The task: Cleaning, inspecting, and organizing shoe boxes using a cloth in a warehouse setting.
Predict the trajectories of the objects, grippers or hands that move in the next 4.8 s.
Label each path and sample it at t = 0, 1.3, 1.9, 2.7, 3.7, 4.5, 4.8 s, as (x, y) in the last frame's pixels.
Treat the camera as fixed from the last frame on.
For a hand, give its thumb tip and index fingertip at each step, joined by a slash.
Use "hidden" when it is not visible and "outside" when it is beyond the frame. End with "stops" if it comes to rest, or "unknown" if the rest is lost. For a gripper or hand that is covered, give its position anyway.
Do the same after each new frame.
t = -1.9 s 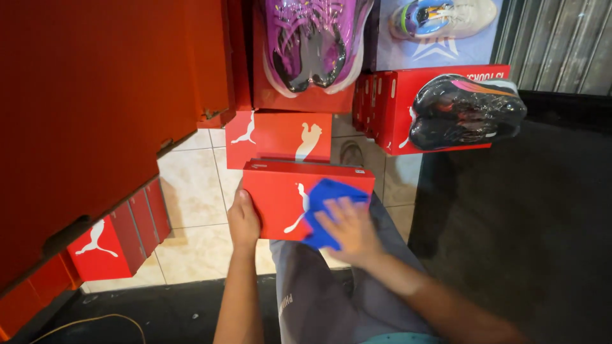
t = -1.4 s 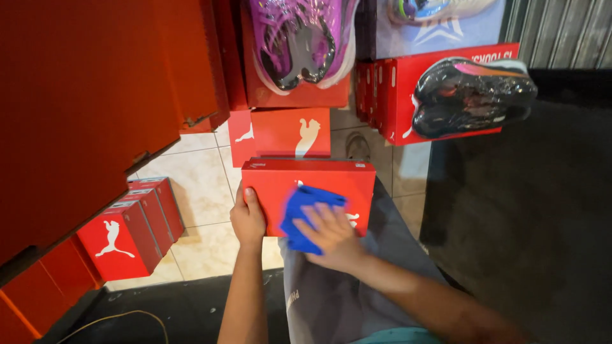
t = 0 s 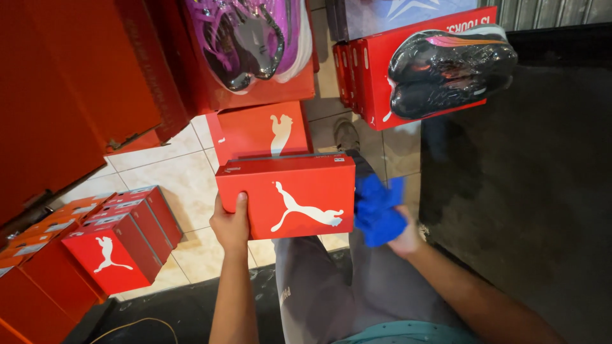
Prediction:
blue cleaning cloth: (379, 210) (334, 237) (281, 265) (208, 185) (217, 209) (258, 247) (264, 305)
red Puma shoe box: (287, 197) (291, 198) (285, 199) (283, 197) (283, 195) (269, 211) (257, 269)
left hand: (246, 193)/(226, 186) (243, 196)/(226, 185) (213, 218)/(199, 199) (217, 193)/(221, 180) (223, 213)/(228, 207) (234, 253)/(247, 239) (264, 329)/(256, 300)
right hand: (389, 195)/(372, 194) (341, 215)/(320, 204) (283, 239)/(264, 250) (305, 196)/(283, 141) (295, 189)/(282, 140) (289, 208)/(273, 169) (321, 341)/(263, 311)

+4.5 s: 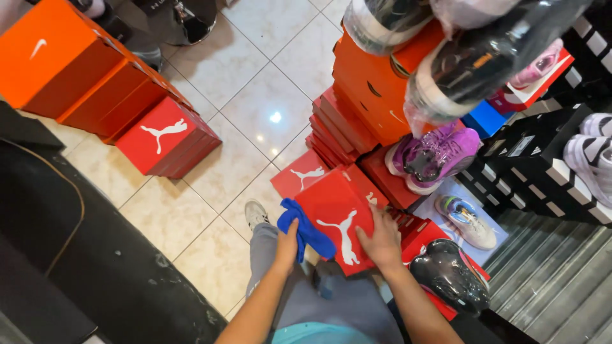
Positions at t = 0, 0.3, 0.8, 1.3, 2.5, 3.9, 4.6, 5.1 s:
blue cleaning cloth: (304, 229) (290, 255) (304, 271) (288, 245) (288, 263) (289, 235) (290, 264) (406, 313)
red Puma shoe box: (340, 220) (332, 225) (329, 232) (325, 240) (322, 249) (320, 250) (322, 245) (348, 224)
left hand: (296, 216)/(299, 220) (280, 265)/(281, 250) (256, 255)/(250, 242) (253, 240)/(244, 228) (251, 246)/(246, 232) (254, 246)/(248, 231) (261, 232)/(255, 220) (335, 195)/(321, 177)
right hand: (356, 229)/(370, 207) (315, 303)/(319, 248) (313, 269)/(307, 263) (293, 275)/(290, 233) (285, 292)/(282, 269) (295, 252)/(293, 228) (301, 285)/(294, 260) (409, 311)/(405, 293)

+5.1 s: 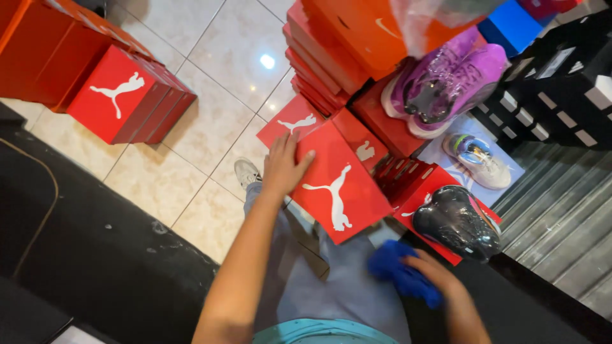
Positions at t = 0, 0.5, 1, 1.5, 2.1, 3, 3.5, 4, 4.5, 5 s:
blue cleaning cloth: (402, 271) (364, 241) (292, 202) (171, 145) (123, 101) (118, 95) (256, 133) (301, 134) (285, 118) (260, 103)
red Puma shoe box: (335, 183) (339, 183) (268, 169) (169, 146) (140, 120) (134, 120) (118, 124) stops
red Puma shoe box: (292, 121) (292, 121) (292, 121) (292, 121) (292, 121) (292, 121) (292, 121) (279, 128) (263, 129) (232, 113)
left hand: (312, 154)/(295, 133) (306, 158)/(290, 143) (175, 164)/(177, 149) (96, 165)/(96, 169) (60, 111)/(62, 120) (62, 107)/(62, 119) (117, 156)/(119, 155) (266, 135)/(259, 125) (248, 136)/(235, 136) (221, 114)/(216, 118)
right hand: (406, 270)/(401, 250) (363, 208)/(370, 217) (285, 166)/(291, 174) (154, 126)/(159, 104) (119, 85)/(129, 65) (118, 79)/(137, 61) (251, 126)/(262, 125) (299, 131)/(309, 130) (284, 116)/(298, 106) (251, 97)/(269, 95)

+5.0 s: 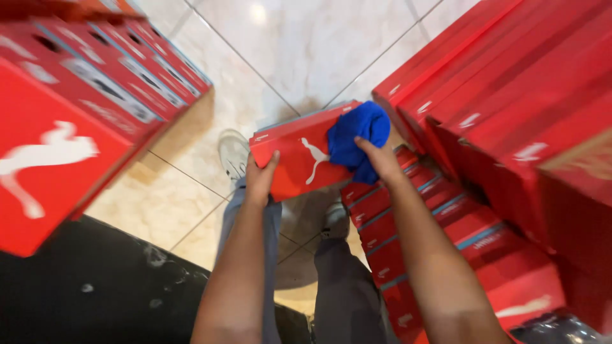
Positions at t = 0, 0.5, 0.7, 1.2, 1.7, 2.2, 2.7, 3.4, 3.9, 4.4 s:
blue cleaning cloth: (358, 140) (426, 302) outside outside outside outside outside outside outside outside
red Puma shoe box: (308, 153) (295, 307) outside outside outside outside outside outside outside outside
left hand: (285, 149)/(267, 143) (167, 314)/(155, 251) outside outside outside outside outside outside outside outside
right hand: (350, 133)/(370, 120) (443, 323)/(442, 264) outside outside outside outside outside outside outside outside

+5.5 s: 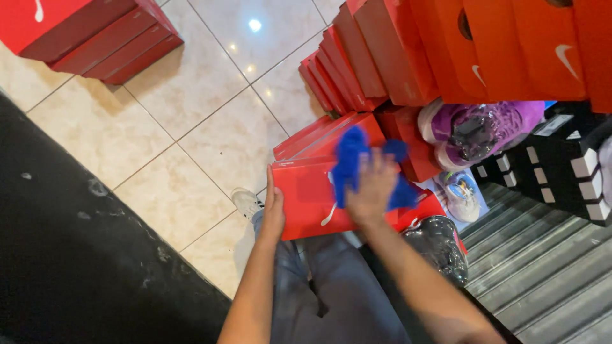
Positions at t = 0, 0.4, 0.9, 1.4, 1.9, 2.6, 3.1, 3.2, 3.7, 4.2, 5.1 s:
blue cleaning cloth: (365, 170) (371, 190) (355, 209) (392, 177) (389, 164) (323, 241) (258, 245) (270, 231) (310, 249) (272, 184) (357, 143)
red Puma shoe box: (325, 197) (331, 194) (342, 190) (340, 193) (339, 197) (340, 196) (337, 200) (340, 197) (336, 200) (337, 194) (330, 198)
left hand: (276, 185)/(270, 166) (285, 187)/(275, 165) (319, 178)/(316, 154) (330, 178)/(318, 157) (329, 179)/(318, 160) (327, 182)/(314, 164) (326, 183)/(312, 165) (327, 184)/(314, 165) (319, 278)/(309, 244) (274, 186)/(268, 179) (398, 158)/(387, 156)
right hand: (349, 183)/(360, 158) (353, 205)/(365, 181) (338, 225)/(352, 200) (393, 173)/(391, 170) (388, 158)/(388, 157) (361, 204)/(333, 201) (336, 220)/(322, 217) (325, 229)/(315, 223) (327, 256)/(304, 241) (347, 208)/(400, 170) (352, 208)/(402, 177)

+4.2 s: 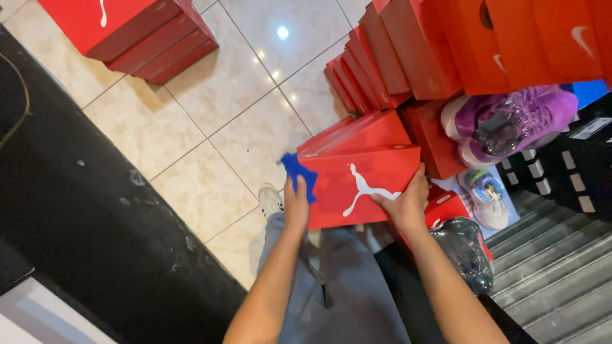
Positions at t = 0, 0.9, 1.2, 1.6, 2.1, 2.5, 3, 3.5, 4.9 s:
blue cleaning cloth: (299, 176) (382, 138) (321, 145) (297, 163) (327, 257) (374, 262) (332, 277) (340, 274) (363, 246)
red Puma shoe box: (361, 187) (354, 191) (365, 191) (361, 195) (365, 239) (362, 243) (361, 231) (358, 228) (359, 226)
left hand: (301, 177)/(295, 172) (423, 153)/(412, 151) (358, 147)/(347, 149) (298, 159)/(292, 156) (349, 266)/(342, 238) (336, 269)/(330, 252) (300, 260)/(301, 242) (301, 257)/(299, 239) (303, 254)/(302, 238)
right hand: (371, 200)/(425, 163) (377, 200)/(427, 172) (378, 199)/(428, 169) (391, 196)/(429, 171) (423, 277)/(432, 244) (380, 264)/(376, 235) (335, 308)/(326, 291) (347, 301)/(336, 279) (341, 265)/(330, 242)

